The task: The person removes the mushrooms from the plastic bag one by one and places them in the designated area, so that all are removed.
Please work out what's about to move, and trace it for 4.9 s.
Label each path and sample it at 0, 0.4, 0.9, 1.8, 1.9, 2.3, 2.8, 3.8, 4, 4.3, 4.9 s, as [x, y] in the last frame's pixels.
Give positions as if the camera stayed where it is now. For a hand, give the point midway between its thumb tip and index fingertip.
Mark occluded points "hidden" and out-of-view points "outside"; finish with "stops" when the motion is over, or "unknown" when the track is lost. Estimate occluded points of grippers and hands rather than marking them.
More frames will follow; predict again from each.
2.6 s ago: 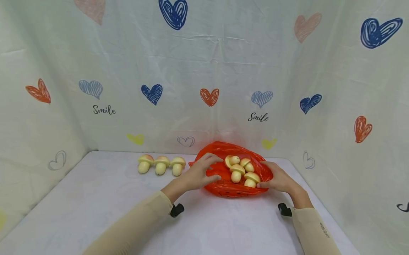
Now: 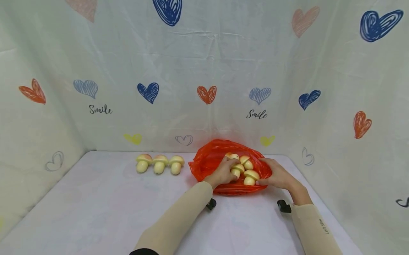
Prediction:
cream toy mushroom with pink cap: [237, 171] [237, 169] [235, 170] [204, 179] [200, 178] [178, 173] [153, 166] [124, 161] stops
left hand: [239, 171] [239, 169] [237, 171] [203, 180] [198, 179] [176, 175] [150, 168] [121, 161] [122, 162] stops

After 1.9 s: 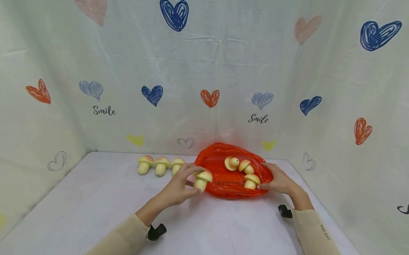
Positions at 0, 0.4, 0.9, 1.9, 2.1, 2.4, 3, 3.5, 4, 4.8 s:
cream toy mushroom with pink cap: [203, 180] [181, 175] [156, 168] [127, 162] stops
left hand: [200, 182] [178, 177] [152, 169] [124, 162] [124, 163] [125, 163] [127, 163] [127, 163] [123, 164] [138, 170]

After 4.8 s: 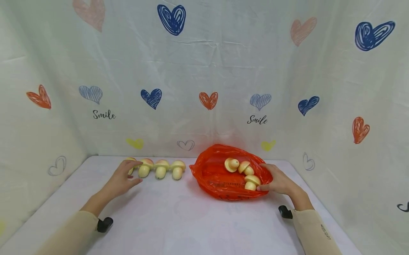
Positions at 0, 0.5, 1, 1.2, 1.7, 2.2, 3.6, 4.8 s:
cream toy mushroom with pink cap: [252, 183] [252, 183] [252, 183] [252, 183] [252, 183] [252, 183] [253, 182] [245, 175]
left hand: [138, 173] [173, 179] [202, 183] [213, 182] [237, 182] [249, 179] [255, 183] [247, 174]

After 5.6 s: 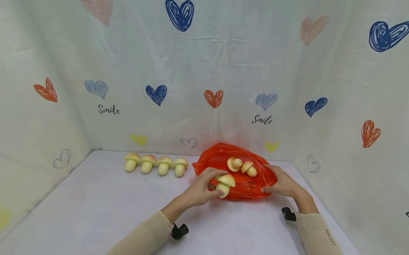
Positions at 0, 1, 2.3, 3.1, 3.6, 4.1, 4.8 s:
cream toy mushroom with pink cap: [225, 185] [184, 174] [167, 176] stops
left hand: [225, 184] [181, 174] [166, 175] [167, 176] [167, 176] [165, 175] [180, 178]

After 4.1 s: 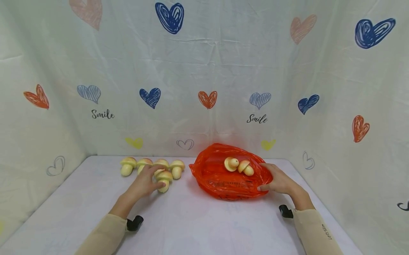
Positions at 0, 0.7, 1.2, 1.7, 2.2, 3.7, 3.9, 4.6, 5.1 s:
cream toy mushroom with pink cap: [231, 164] [231, 164] [231, 164] [231, 164] [231, 164] [234, 168] [234, 168] [239, 173] [238, 177]
left hand: [161, 178] [176, 180] [201, 187] [226, 183] [234, 171] [237, 172] [237, 170] [240, 173] [238, 174]

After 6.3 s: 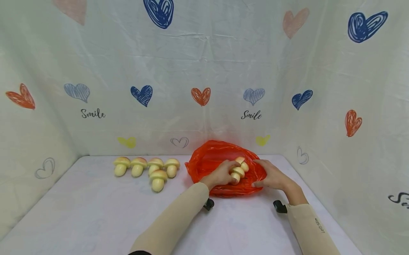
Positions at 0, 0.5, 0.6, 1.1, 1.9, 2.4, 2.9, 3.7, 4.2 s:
cream toy mushroom with pink cap: [237, 174] [233, 171] [231, 172] [214, 177] [168, 172] [144, 172] [140, 177] [140, 180] [139, 180]
left hand: [239, 174] [235, 171] [233, 172] [215, 177] [167, 175] [141, 174] [137, 177] stops

